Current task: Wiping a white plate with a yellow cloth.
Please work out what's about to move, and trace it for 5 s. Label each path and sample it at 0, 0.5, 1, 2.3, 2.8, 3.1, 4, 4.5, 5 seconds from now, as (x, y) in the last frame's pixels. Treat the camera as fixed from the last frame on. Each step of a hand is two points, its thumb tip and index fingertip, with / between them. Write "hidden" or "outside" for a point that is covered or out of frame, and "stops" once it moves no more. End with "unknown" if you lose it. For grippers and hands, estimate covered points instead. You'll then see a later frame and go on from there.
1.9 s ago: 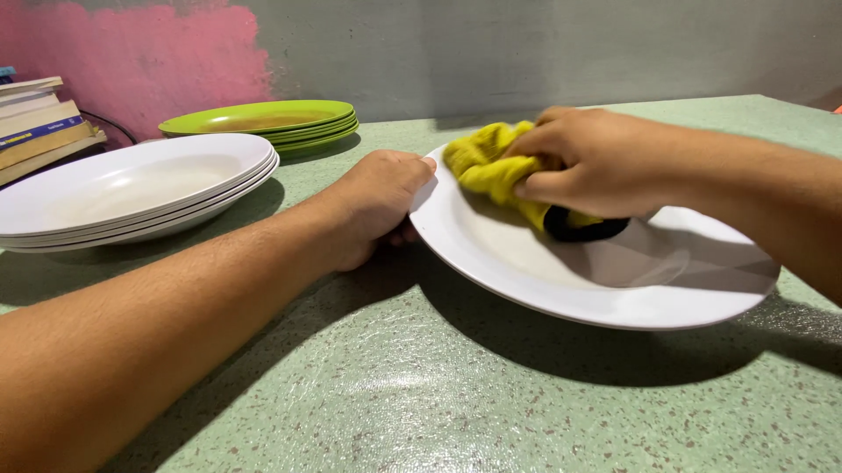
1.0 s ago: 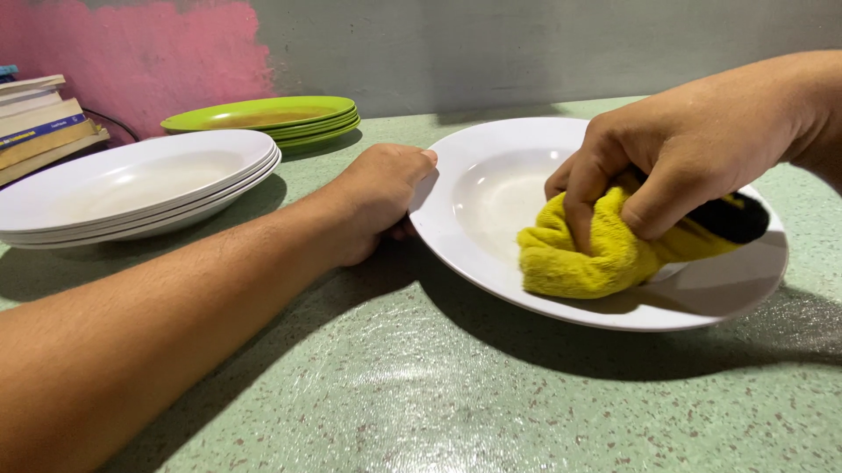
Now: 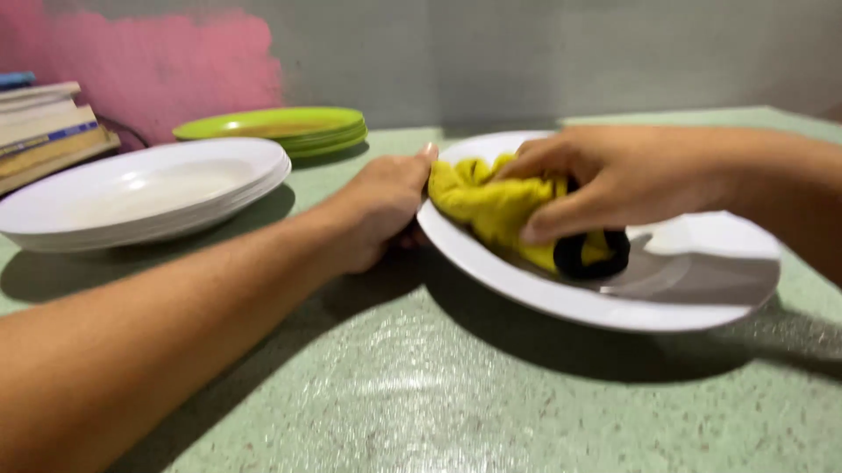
white plate: (597, 234) (606, 228) (602, 235) (599, 232) (566, 245) (566, 238) (570, 239) (572, 248) (573, 247)
yellow cloth with black trim: (521, 213) (535, 203) (566, 162) (529, 222) (599, 170) (550, 199) (547, 178) (531, 207) (510, 242)
left hand: (431, 138)/(442, 187) (438, 141)/(450, 189) (436, 147)/(450, 190) (444, 172)/(451, 193) (423, 185)/(424, 196) (418, 177)/(426, 195) (429, 174)/(436, 193) stops
right hand: (525, 233)/(496, 184) (548, 219)/(509, 188) (563, 170)/(561, 136) (548, 242)/(487, 206) (609, 181)/(587, 147) (574, 218)/(524, 190) (558, 192)/(532, 165) (540, 216)/(505, 192) (543, 255)/(476, 240)

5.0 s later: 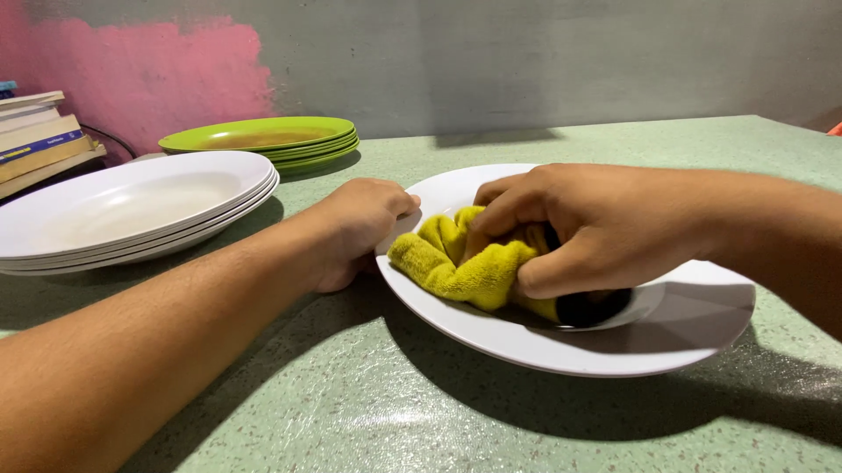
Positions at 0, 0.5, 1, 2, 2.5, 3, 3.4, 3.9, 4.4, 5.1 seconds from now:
white plate: (563, 269) (568, 265) (564, 269) (573, 271) (572, 271) (573, 276) (587, 282) (576, 275) (528, 240) (553, 246)
yellow cloth with black trim: (500, 267) (559, 194) (484, 259) (576, 283) (515, 212) (505, 209) (494, 196) (497, 230) (602, 272) (652, 230)
left hand: (419, 200)/(426, 215) (422, 201)/(429, 219) (418, 196)/(425, 214) (420, 195)/(430, 221) (417, 197)/(429, 222) (418, 198)/(432, 219) (423, 199)/(436, 216) (418, 199)/(431, 213) (396, 196)/(411, 210) (410, 196)/(423, 217)
right hand: (533, 281)/(467, 263) (559, 203)/(543, 170) (514, 270)/(454, 257) (609, 280)/(546, 276) (526, 234)/(489, 199) (499, 224)/(487, 182) (483, 231)/(479, 174) (490, 254)/(474, 203) (601, 273)/(549, 241) (613, 245)/(588, 218)

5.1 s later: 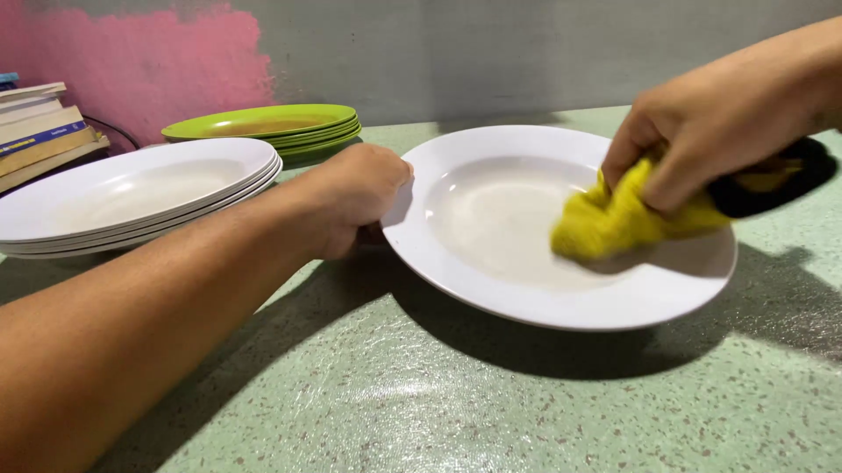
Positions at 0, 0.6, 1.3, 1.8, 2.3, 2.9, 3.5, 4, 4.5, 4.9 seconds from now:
white plate: (556, 226) (574, 229) (586, 237) (587, 250) stops
yellow cloth with black trim: (658, 208) (536, 244) (523, 181) (540, 188) (522, 228) (542, 192) (552, 191) (538, 182) (521, 232) (569, 153)
left hand: (411, 177)/(425, 199) (371, 96)/(438, 171) (430, 176)/(437, 187) (428, 177)/(439, 184) (429, 174)/(440, 182) (429, 169)/(440, 177) (430, 167)/(441, 178) (428, 167)/(440, 176) (425, 168)/(438, 178) (425, 170)/(435, 182)
right hand: (618, 222)/(592, 198) (562, 262)/(495, 244) (517, 197)/(520, 154) (518, 208)/(524, 174) (549, 234)/(496, 216) (552, 196)/(529, 168) (558, 200)/(541, 177) (534, 185)/(519, 168) (548, 235)/(485, 229) (572, 168)/(561, 138)

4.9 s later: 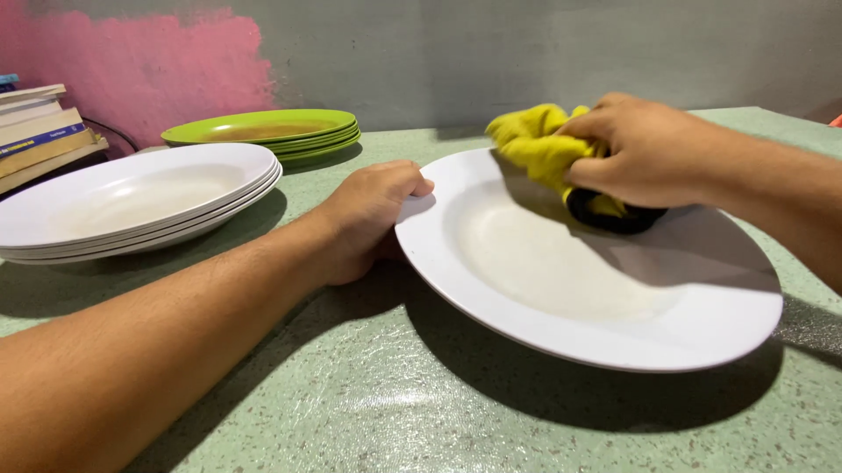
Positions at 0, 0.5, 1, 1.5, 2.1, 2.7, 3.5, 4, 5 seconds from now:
white plate: (587, 258) (587, 262) (591, 253) (591, 257) (592, 253) (589, 256) (582, 245) (582, 246) (565, 240)
yellow cloth with black trim: (568, 164) (518, 247) (548, 186) (524, 238) (528, 256) (585, 158) (574, 168) (523, 209) (614, 171)
left hand: (425, 181)/(434, 193) (429, 183)/(434, 190) (429, 186)/(438, 195) (425, 186)/(435, 197) (423, 184)/(434, 194) (425, 185)/(439, 196) (428, 201)/(438, 205) (427, 194)/(437, 202) (401, 173)/(416, 197)
right hand: (571, 180)/(561, 148) (530, 266)/(467, 247) (548, 201)/(536, 169) (524, 268)/(472, 236) (544, 263)/(490, 232) (587, 165)/(593, 132) (577, 177)/(569, 138) (531, 225)/(503, 191) (609, 169)/(607, 146)

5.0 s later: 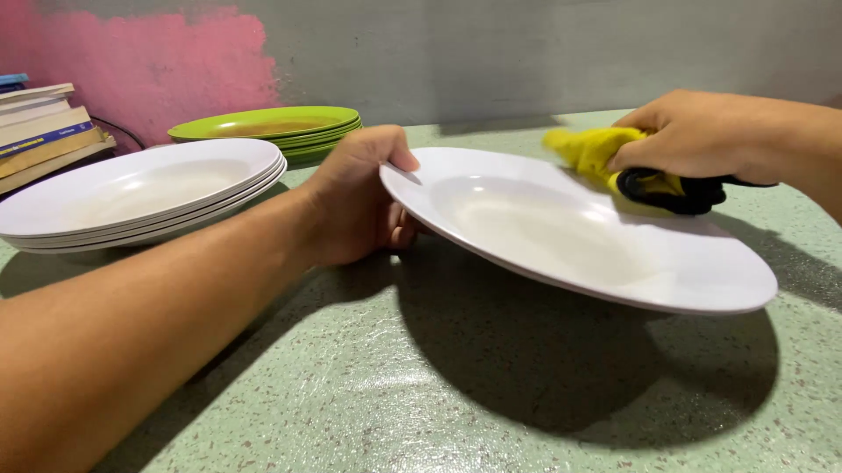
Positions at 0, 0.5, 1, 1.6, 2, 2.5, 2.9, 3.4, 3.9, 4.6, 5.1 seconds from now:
white plate: (576, 231) (566, 252) (570, 233) (579, 241) (578, 249) (582, 249) (581, 253) (582, 258) (585, 260) (549, 226) (551, 250)
yellow cloth with black trim: (625, 166) (516, 222) (562, 200) (578, 191) (528, 250) (541, 218) (569, 204) (527, 242) (520, 240) (579, 203) (496, 226)
left hand: (412, 163)/(426, 188) (414, 167)/(459, 189) (430, 173)/(458, 183) (438, 182)/(459, 182) (431, 171)/(452, 186) (434, 176)/(448, 193) (432, 177)/(449, 193) (432, 176)/(449, 194) (434, 177)/(453, 198) (416, 134)/(459, 155) (417, 130)/(468, 177)
right hand: (620, 163)/(618, 140) (508, 238)/(481, 196) (558, 217)/(539, 167) (572, 206)/(568, 163) (530, 274)/(471, 242) (539, 243)/(520, 196) (534, 232)/(517, 189) (529, 262)/(483, 230) (531, 264)/(488, 224) (551, 209)/(556, 179) (485, 253)/(457, 213)

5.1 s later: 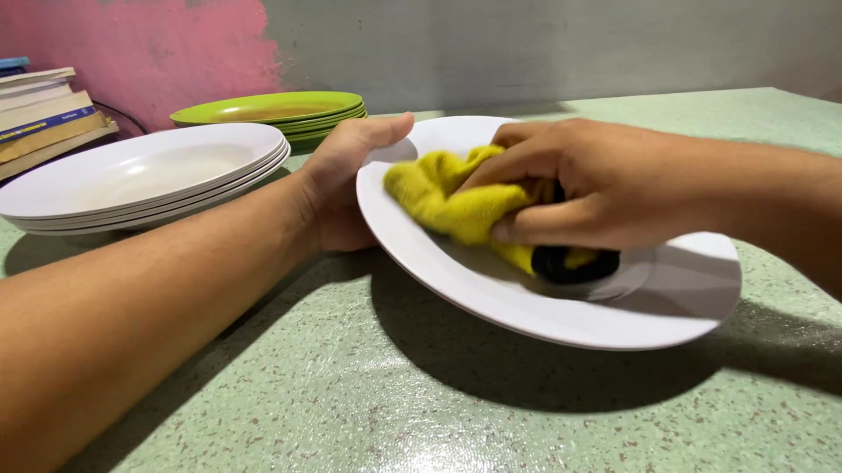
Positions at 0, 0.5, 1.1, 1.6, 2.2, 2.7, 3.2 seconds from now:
yellow cloth with black trim: (492, 210) (526, 165) (582, 134) (511, 206) (509, 223) (576, 143) (551, 177)
right hand: (481, 237)/(452, 198) (540, 185)/(509, 144) (577, 142)/(573, 109) (513, 222)/(490, 187) (516, 241)/(464, 206) (573, 155)/(573, 111) (531, 207)/(523, 163)

